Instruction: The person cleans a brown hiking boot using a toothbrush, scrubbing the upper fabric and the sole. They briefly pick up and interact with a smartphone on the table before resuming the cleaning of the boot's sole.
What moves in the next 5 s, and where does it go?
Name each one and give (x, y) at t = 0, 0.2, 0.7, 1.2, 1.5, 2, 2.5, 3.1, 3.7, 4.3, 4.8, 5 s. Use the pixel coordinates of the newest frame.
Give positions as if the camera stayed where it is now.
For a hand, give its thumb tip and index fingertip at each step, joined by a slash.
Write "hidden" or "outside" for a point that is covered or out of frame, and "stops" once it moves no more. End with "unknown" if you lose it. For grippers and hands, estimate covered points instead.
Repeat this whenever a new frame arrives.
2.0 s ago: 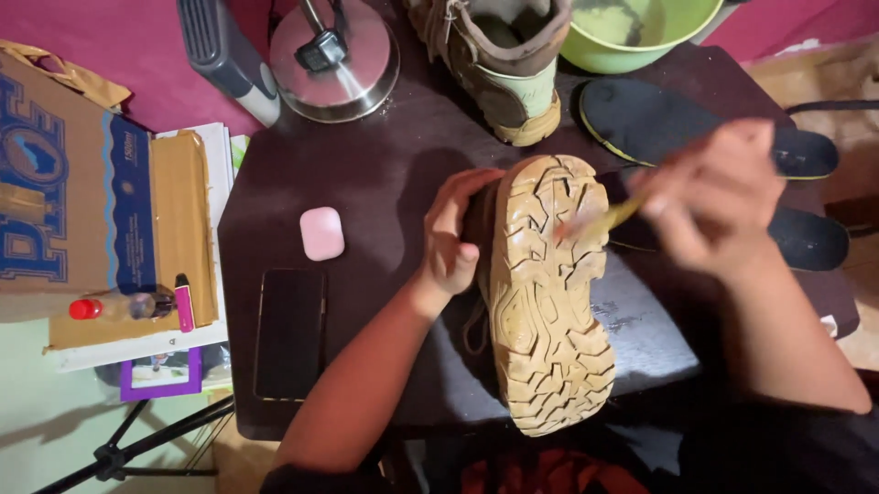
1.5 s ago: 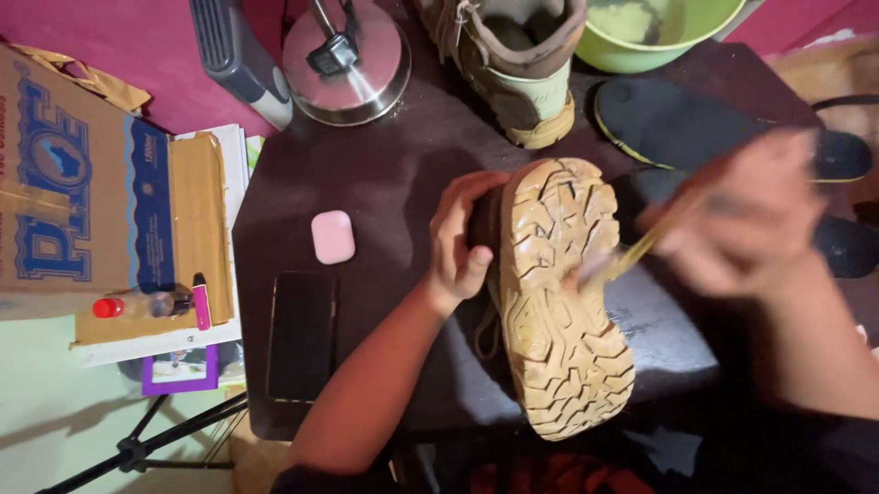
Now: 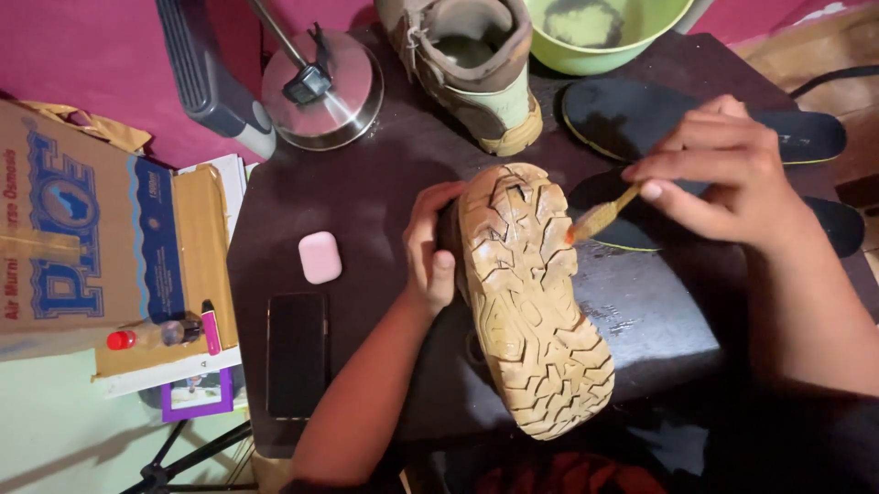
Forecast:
brown hiking boot with tan sole: (532, 302) (522, 307) (513, 311) (527, 310) (525, 310) (515, 316) (515, 315) (518, 312) stops
yellow toothbrush: (630, 193) (608, 223) (619, 201) (619, 192) (624, 199) (602, 235) (621, 199) (575, 279) (593, 248) (598, 228) (597, 250) (609, 219)
right hand: (632, 192)/(621, 194) (627, 209)/(611, 210) (623, 193)/(616, 191) (628, 186)/(615, 182) (627, 200)/(616, 194) (622, 237)/(605, 228) (624, 207)/(610, 207) (590, 268)/(597, 272) (609, 232)/(616, 249) (604, 230)/(620, 248) (608, 232)/(626, 248) (613, 224)/(629, 238)

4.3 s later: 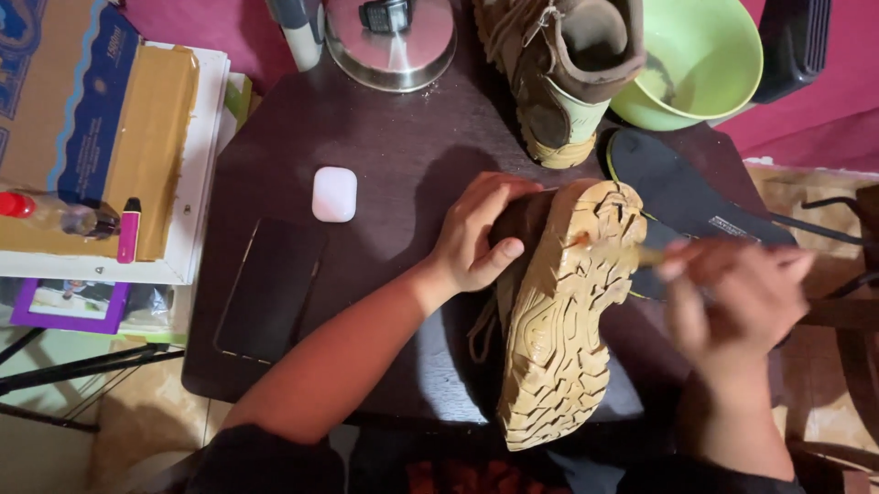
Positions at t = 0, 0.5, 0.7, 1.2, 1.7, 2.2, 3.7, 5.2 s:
yellow toothbrush: (654, 257) (641, 277) (663, 252) (672, 270) (629, 266) (639, 257) (653, 261) (641, 228)
right hand: (662, 260)/(665, 281) (661, 263)/(667, 283) (668, 258)/(673, 275) (680, 271)/(684, 282) (644, 294)/(646, 275) (656, 282)/(654, 268) (670, 271)/(662, 268) (635, 239)/(645, 219)

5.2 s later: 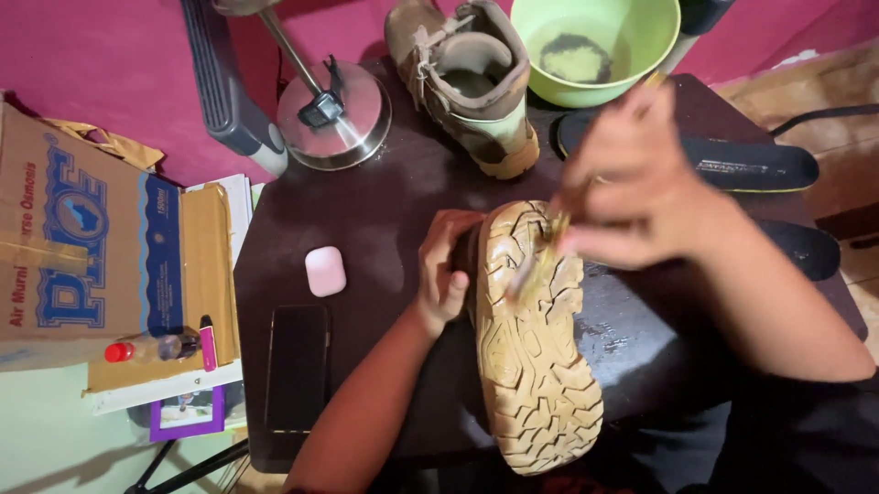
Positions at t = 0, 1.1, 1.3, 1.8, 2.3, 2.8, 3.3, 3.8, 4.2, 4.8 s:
yellow toothbrush: (560, 226) (567, 224) (562, 233) (612, 188) (608, 252) (609, 264) (611, 260) (612, 234) (612, 203) (586, 237)
right hand: (553, 241)/(566, 214) (560, 233)/(579, 207) (561, 245)/(572, 215) (613, 197)/(622, 179) (599, 278)/(633, 245) (604, 293)/(637, 257) (614, 291)/(631, 254) (618, 259)/(623, 229) (611, 230)/(622, 210) (597, 247)/(605, 229)

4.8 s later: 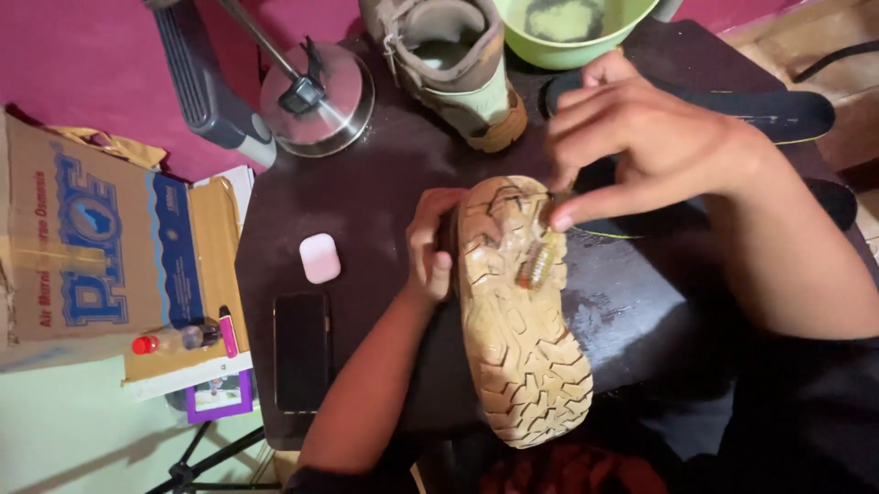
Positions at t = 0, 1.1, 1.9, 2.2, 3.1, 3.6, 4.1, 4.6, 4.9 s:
brown hiking boot with tan sole: (519, 312) (514, 315) (513, 311) (514, 310) (511, 285) (513, 291) (515, 293) (509, 295) (514, 290)
yellow toothbrush: (560, 213) (536, 203) (588, 125) (593, 188) (592, 201) (584, 252) (608, 265) (590, 311) (586, 286)
left hand: (444, 256)/(467, 199) (442, 261)/(470, 200) (445, 262)/(468, 200) (436, 263)/(466, 200) (426, 249)/(444, 190) (432, 249)/(449, 189) (433, 254)/(455, 193) (429, 258)/(447, 200) (434, 259)/(445, 198)
right hand: (571, 223)/(581, 202) (548, 194)/(561, 182) (580, 148)/(599, 126) (591, 181)/(595, 175) (586, 245)/(586, 215) (581, 258)/(596, 246) (602, 271)/(634, 255) (582, 304)/(601, 295) (585, 282)/(615, 263)

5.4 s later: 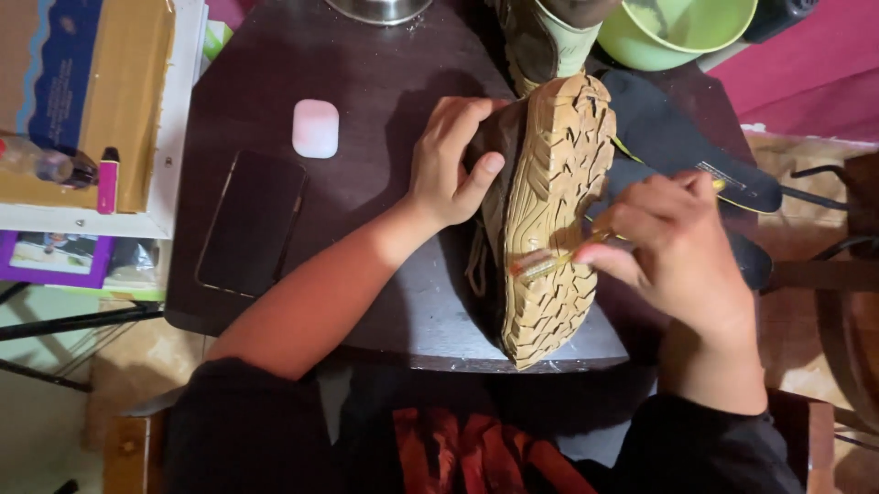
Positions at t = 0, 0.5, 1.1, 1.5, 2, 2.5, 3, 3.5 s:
brown hiking boot with tan sole: (549, 220) (546, 219) (540, 218) (510, 225) (518, 227) (518, 223) (522, 226) (527, 225)
yellow toothbrush: (591, 244) (625, 200) (644, 184) (621, 198) (609, 193) (595, 205) (639, 168) (659, 179)
left hand: (495, 156)/(505, 109) (492, 156)/(505, 108) (484, 150)/(494, 102) (469, 147)/(483, 105) (474, 151)/(488, 107) (470, 150)/(485, 103) (478, 151)/(490, 106) (484, 148)/(495, 106)
right hand: (593, 253)/(630, 237) (612, 215)/(637, 209) (623, 204)/(644, 182) (612, 211)/(626, 196) (600, 205)/(603, 197) (590, 220)/(594, 210) (627, 171)/(645, 173) (648, 183)/(648, 186)

